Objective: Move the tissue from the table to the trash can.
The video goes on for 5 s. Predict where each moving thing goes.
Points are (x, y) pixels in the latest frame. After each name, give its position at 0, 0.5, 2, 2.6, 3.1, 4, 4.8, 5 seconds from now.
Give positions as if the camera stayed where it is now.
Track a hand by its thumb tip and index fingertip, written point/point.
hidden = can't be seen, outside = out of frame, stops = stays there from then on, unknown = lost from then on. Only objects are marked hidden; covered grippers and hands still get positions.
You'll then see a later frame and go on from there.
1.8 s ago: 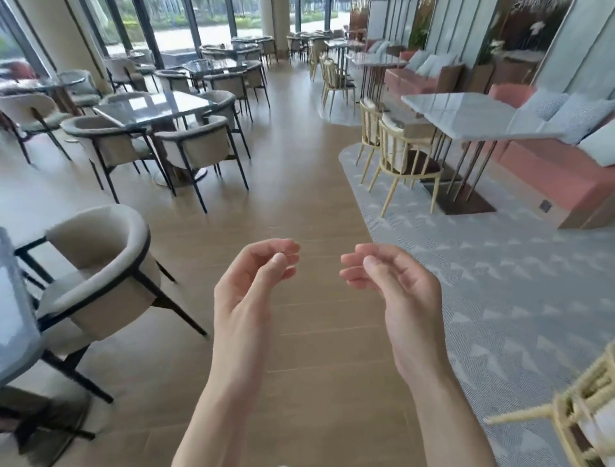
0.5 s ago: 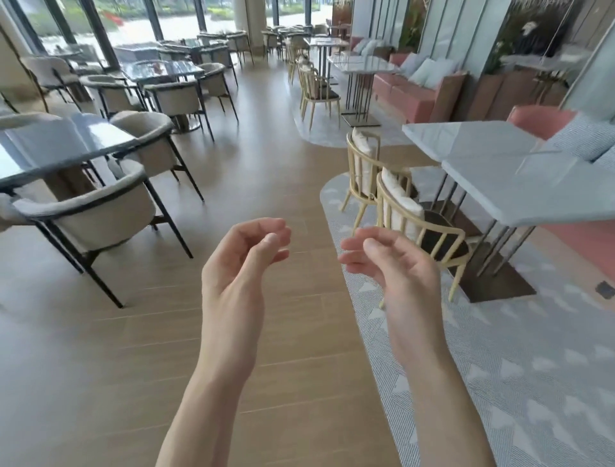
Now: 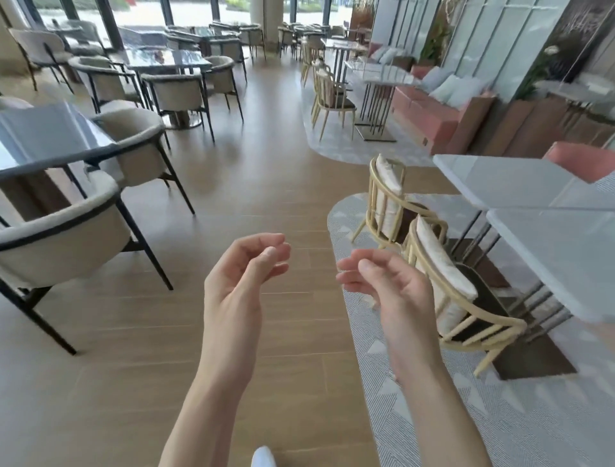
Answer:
left hand: (272, 252)/(285, 245) (299, 105)/(304, 107) (307, 38)/(310, 37) (309, 22)/(310, 22) (309, 18)/(311, 17) (344, 27)/(345, 28) (373, 55)/(375, 55) (375, 64)/(377, 63)
right hand: (364, 264)/(350, 258) (349, 121)/(341, 120) (325, 44)/(321, 43) (322, 27)/(320, 27) (322, 23)/(321, 22) (354, 34)/(353, 33) (380, 57)/(381, 56) (380, 65)/(381, 66)

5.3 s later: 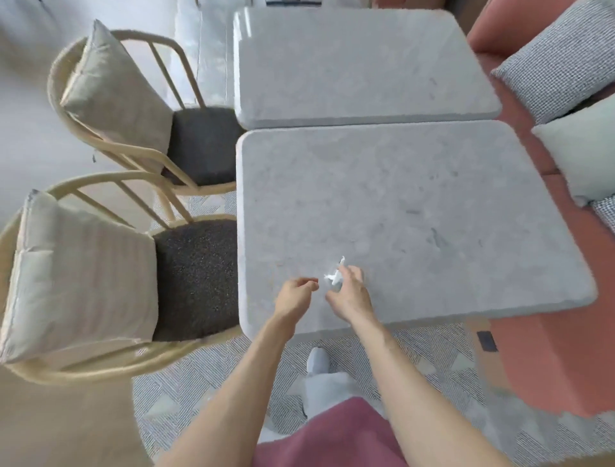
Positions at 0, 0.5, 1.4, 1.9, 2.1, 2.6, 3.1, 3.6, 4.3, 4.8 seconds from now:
crumpled white tissue: (335, 275) (308, 282) outside hidden hidden hidden hidden hidden hidden hidden
left hand: (312, 287)/(320, 283) (281, 294)/(288, 288) outside unknown
right hand: (330, 292)/(336, 267) (302, 287)/(308, 278) outside unknown

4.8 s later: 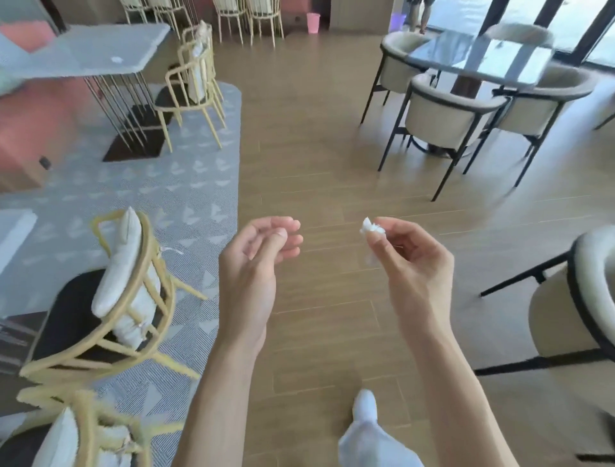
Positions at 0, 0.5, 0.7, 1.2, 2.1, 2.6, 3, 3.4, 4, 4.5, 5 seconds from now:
crumpled white tissue: (372, 228) (356, 78) (346, 65) (322, 20) outside outside outside outside outside outside outside
left hand: (277, 236)/(290, 230) (309, 72)/(315, 70) (300, 65)/(307, 59) (290, 13)/(293, 14) outside outside outside outside outside outside outside
right hand: (369, 229)/(373, 228) (355, 79)/(356, 78) (346, 65)/(346, 63) (321, 19)/(322, 18) outside outside outside outside outside outside outside

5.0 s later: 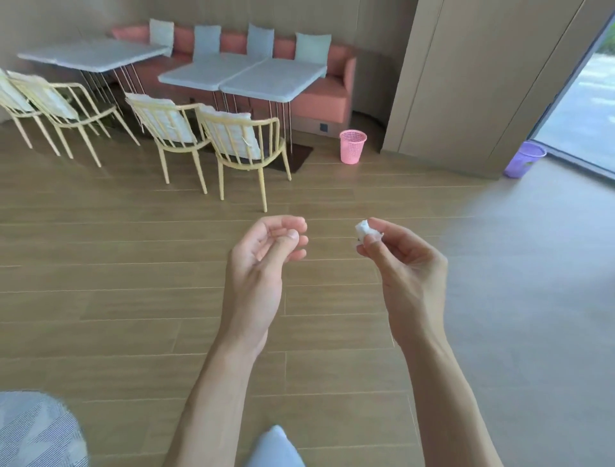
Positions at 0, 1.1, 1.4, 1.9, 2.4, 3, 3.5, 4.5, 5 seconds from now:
crumpled white tissue: (367, 231) (397, 63) (398, 43) (397, 35) (388, 35) (374, 73) (358, 115) (358, 39) hidden
left hand: (291, 237)/(303, 231) (372, 64)/(375, 64) (381, 42)/(384, 43) (383, 33)/(386, 32) (368, 37)/(371, 36) (359, 66)/(361, 65) (349, 104)/(350, 104) (348, 35)/(349, 36) (346, 16)/(346, 15)
right hand: (367, 231)/(367, 225) (396, 68)/(396, 66) (397, 49)/(398, 46) (397, 37)/(397, 35) (388, 36)/(388, 35) (376, 72)/(374, 71) (359, 113)/(358, 112) (351, 37)/(349, 36) (344, 19)/(344, 16)

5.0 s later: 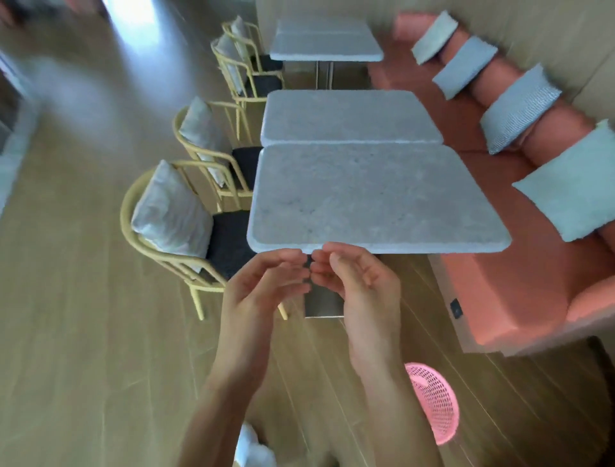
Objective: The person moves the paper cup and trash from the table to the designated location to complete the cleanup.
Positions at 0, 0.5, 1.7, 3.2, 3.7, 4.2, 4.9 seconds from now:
left hand: (288, 269)/(306, 258) outside unknown
right hand: (334, 257)/(323, 252) outside unknown

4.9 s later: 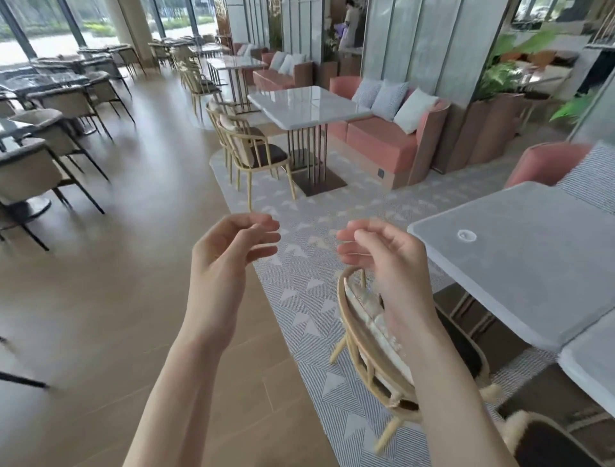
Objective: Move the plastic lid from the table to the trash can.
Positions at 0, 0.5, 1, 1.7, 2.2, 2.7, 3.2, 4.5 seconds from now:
round clear plastic lid: (466, 236) (466, 236) (466, 236) (466, 236) (466, 238) (509, 199) (499, 166) outside
left hand: (259, 230)/(273, 227) (329, 146)/(337, 147) (405, 158)/(410, 159) (455, 198)/(460, 204) (463, 223)/(471, 220) (506, 191)/(515, 192) (505, 161)/(514, 157) outside
right hand: (361, 237)/(349, 230) (383, 168)/(379, 163) (433, 186)/(434, 183) (454, 221)/(473, 225) (459, 235)/(474, 239) (499, 193)/(525, 198) (486, 164)/(520, 163) outside

